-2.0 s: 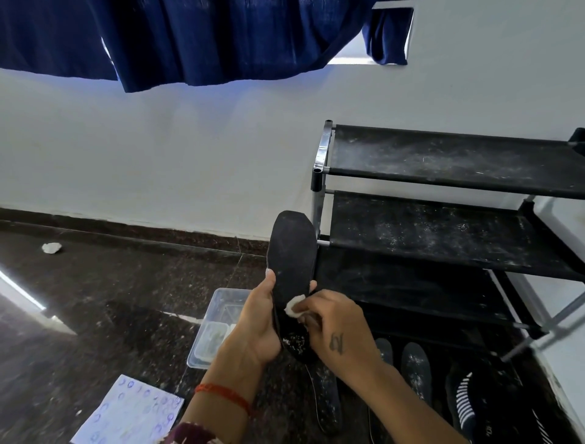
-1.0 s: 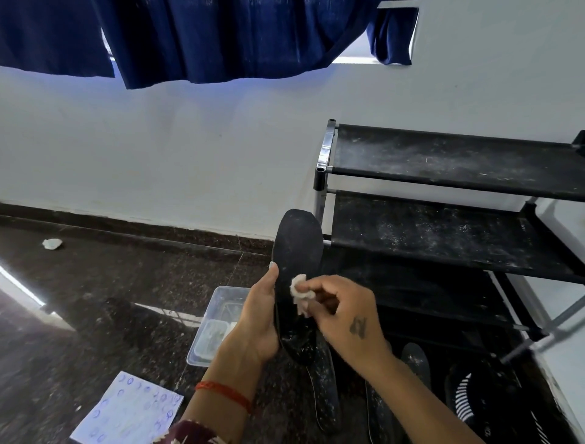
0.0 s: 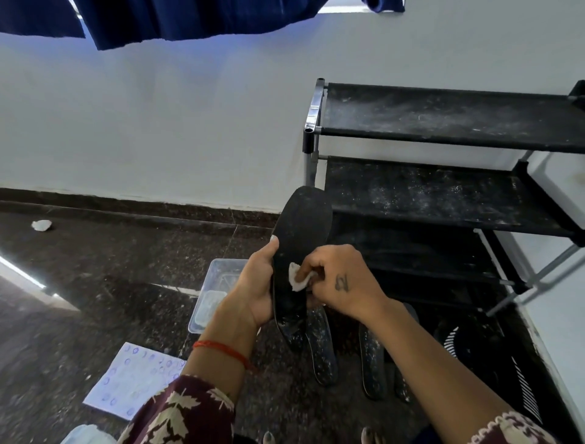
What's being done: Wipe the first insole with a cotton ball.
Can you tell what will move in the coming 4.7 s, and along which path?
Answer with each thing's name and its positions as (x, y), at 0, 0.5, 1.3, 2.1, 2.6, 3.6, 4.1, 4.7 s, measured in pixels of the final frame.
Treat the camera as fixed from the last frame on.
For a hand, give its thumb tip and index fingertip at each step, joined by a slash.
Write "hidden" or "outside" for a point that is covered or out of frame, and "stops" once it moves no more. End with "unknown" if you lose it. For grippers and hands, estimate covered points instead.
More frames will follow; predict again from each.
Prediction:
black insole: (294, 261) (294, 272) (294, 294) (305, 313) (305, 318) (299, 321) (299, 327) (300, 322)
white cotton ball: (297, 276) (285, 283) (299, 252) (290, 249) (311, 236) (287, 268) (293, 234) (306, 232)
left hand: (278, 235)/(317, 250) (276, 232)/(313, 245) (285, 236)/(316, 244) (281, 231)/(323, 251) (293, 233)/(326, 243) (275, 233)/(315, 246) (289, 230)/(327, 248) (286, 230)/(326, 246)
right hand: (310, 277)/(295, 276) (307, 279)/(283, 282) (317, 261)/(300, 258) (301, 257)/(288, 248) (320, 245)/(308, 235) (304, 269)/(286, 265) (301, 248)/(291, 226) (308, 244)/(301, 218)

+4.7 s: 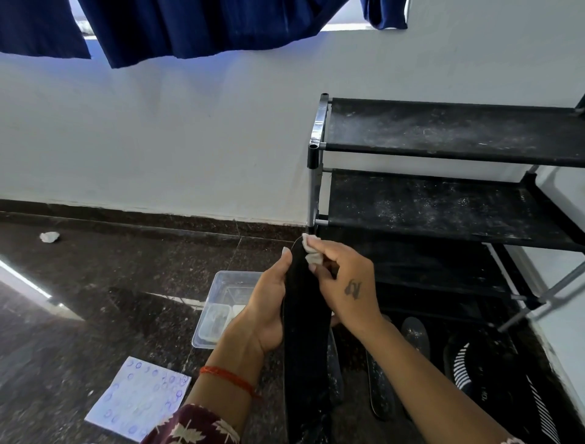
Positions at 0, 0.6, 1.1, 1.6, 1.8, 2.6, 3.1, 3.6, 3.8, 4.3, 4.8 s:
white cotton ball: (312, 249) (320, 244) (314, 267) (295, 265) (313, 269) (321, 246) (312, 278) (310, 237) (330, 266) (309, 247) (296, 245)
right hand: (313, 261)/(306, 235) (326, 254)/(320, 233) (331, 272)/(310, 262) (303, 269)/(293, 259) (329, 269)/(312, 261) (329, 254)/(321, 234) (326, 277)/(309, 273) (324, 256)/(312, 230) (338, 273)/(326, 258) (322, 265)/(305, 247) (304, 261)/(292, 248)

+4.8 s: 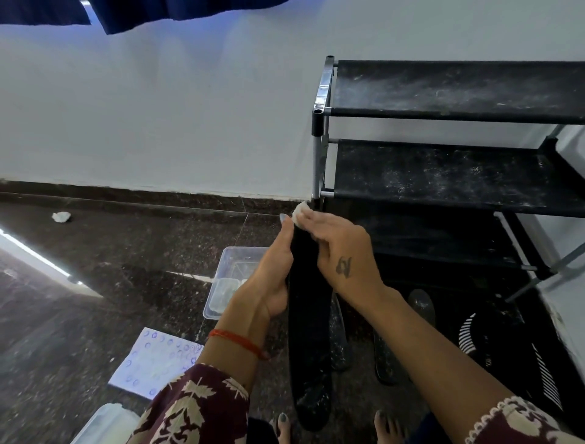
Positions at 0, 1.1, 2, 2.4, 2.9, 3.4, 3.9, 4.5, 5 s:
black insole: (309, 316) (310, 311) (309, 311) (313, 304) (309, 289) (310, 286) stops
white cotton ball: (301, 214) (321, 214) (303, 223) (334, 223) (292, 243) (300, 238) (317, 228) (324, 240) (334, 229)
left hand: (289, 213)/(327, 232) (283, 209)/(333, 228) (280, 211)/(336, 236) (278, 207)/(332, 222) (279, 215)/(328, 235) (286, 216)/(331, 233) stops
right hand: (309, 229)/(297, 217) (335, 227)/(321, 209) (304, 230)/(302, 210) (334, 225)/(332, 212) (302, 252)/(286, 242) (310, 251)/(295, 239) (336, 237)/(318, 230) (342, 247)/(326, 242) (340, 251)/(331, 235)

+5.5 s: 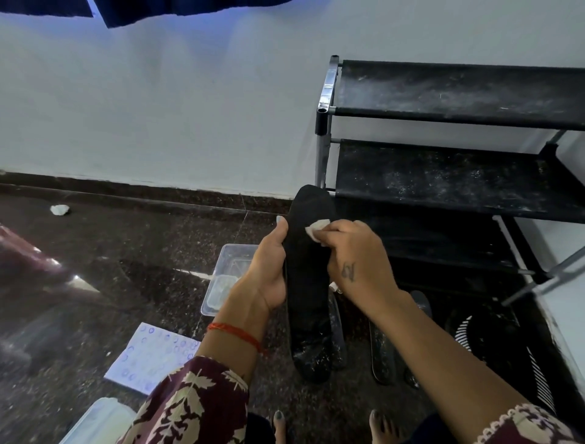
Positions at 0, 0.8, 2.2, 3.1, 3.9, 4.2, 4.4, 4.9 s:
black insole: (307, 281) (306, 278) (305, 281) (323, 250) (310, 244) (309, 237) (309, 243) (309, 241)
white cotton ball: (317, 230) (321, 227) (303, 237) (345, 217) (320, 225) (302, 245) (323, 235) (312, 240)
left hand: (282, 216)/(326, 232) (281, 215)/(326, 229) (287, 218)/(327, 236) (305, 222)/(345, 235) (288, 216)/(328, 230) (288, 219)/(326, 239) (290, 219)/(329, 234) (289, 220)/(328, 232)
right hand: (336, 250)/(315, 232) (331, 238)/(319, 222) (311, 246)/(302, 240) (344, 220)/(339, 209) (320, 230)/(319, 223) (305, 252)/(300, 248) (330, 239)/(324, 237) (332, 249)/(311, 244)

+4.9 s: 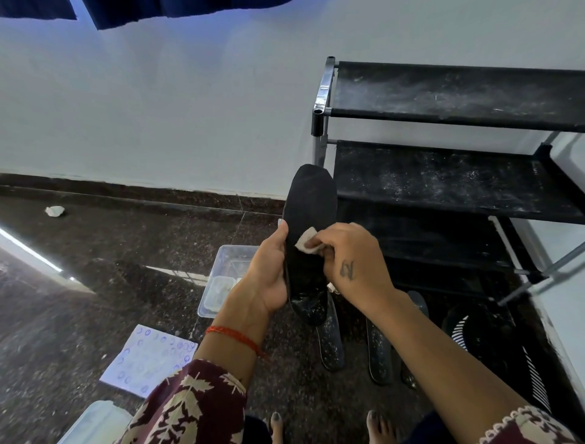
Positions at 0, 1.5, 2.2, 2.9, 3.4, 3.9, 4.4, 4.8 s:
black insole: (305, 243) (299, 231) (291, 224) (290, 227) (294, 223) (291, 222) stops
white cotton ball: (308, 242) (288, 258) (290, 262) (291, 277) (288, 268) (317, 248) (309, 288) (292, 274)
left hand: (285, 221)/(324, 234) (280, 221)/(323, 240) (269, 214)/(319, 231) (271, 215)/(318, 233) (276, 213)/(327, 236) (272, 211)/(328, 233) (270, 212)/(324, 232) (266, 211)/(317, 227)
right hand: (328, 250)/(307, 245) (302, 268)/(283, 266) (298, 272)/(284, 266) (303, 281)/(286, 281) (287, 282)/(281, 274) (321, 259)/(314, 251) (322, 284)/(302, 292) (299, 282)/(289, 280)

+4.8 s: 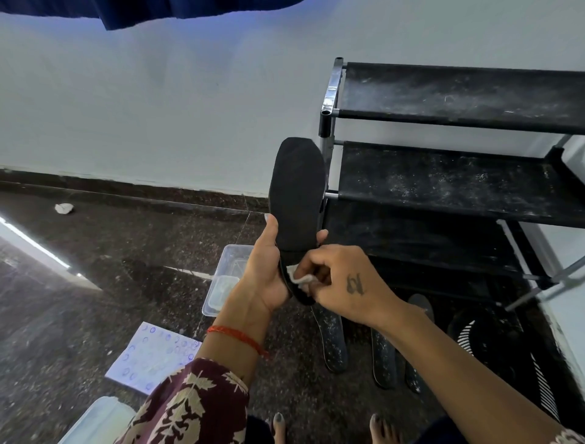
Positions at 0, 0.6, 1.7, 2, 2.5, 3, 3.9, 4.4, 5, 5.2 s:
black insole: (297, 220) (295, 215) (294, 214) (292, 212) (289, 210) (291, 211) (293, 216) (292, 221) (296, 216) (291, 218)
white cotton ball: (298, 275) (307, 280) (320, 265) (295, 275) (323, 255) (322, 261) (317, 245) (320, 252) (310, 248) (332, 230)
left hand: (273, 211)/(324, 228) (267, 210)/(325, 224) (265, 211)/(322, 223) (266, 208)/(325, 225) (262, 209)/(321, 222) (263, 210)/(320, 220) (268, 209)/(315, 219) (271, 214)/(309, 216) (269, 210)/(315, 218) (268, 207)/(316, 215)
right hand: (305, 284)/(295, 281) (309, 283)/(301, 283) (327, 264)/(318, 261) (304, 276)/(291, 279) (327, 262)/(321, 258) (330, 273)/(321, 267) (324, 250)/(315, 244) (328, 253)/(319, 252) (320, 254)/(306, 252) (338, 234)/(327, 229)

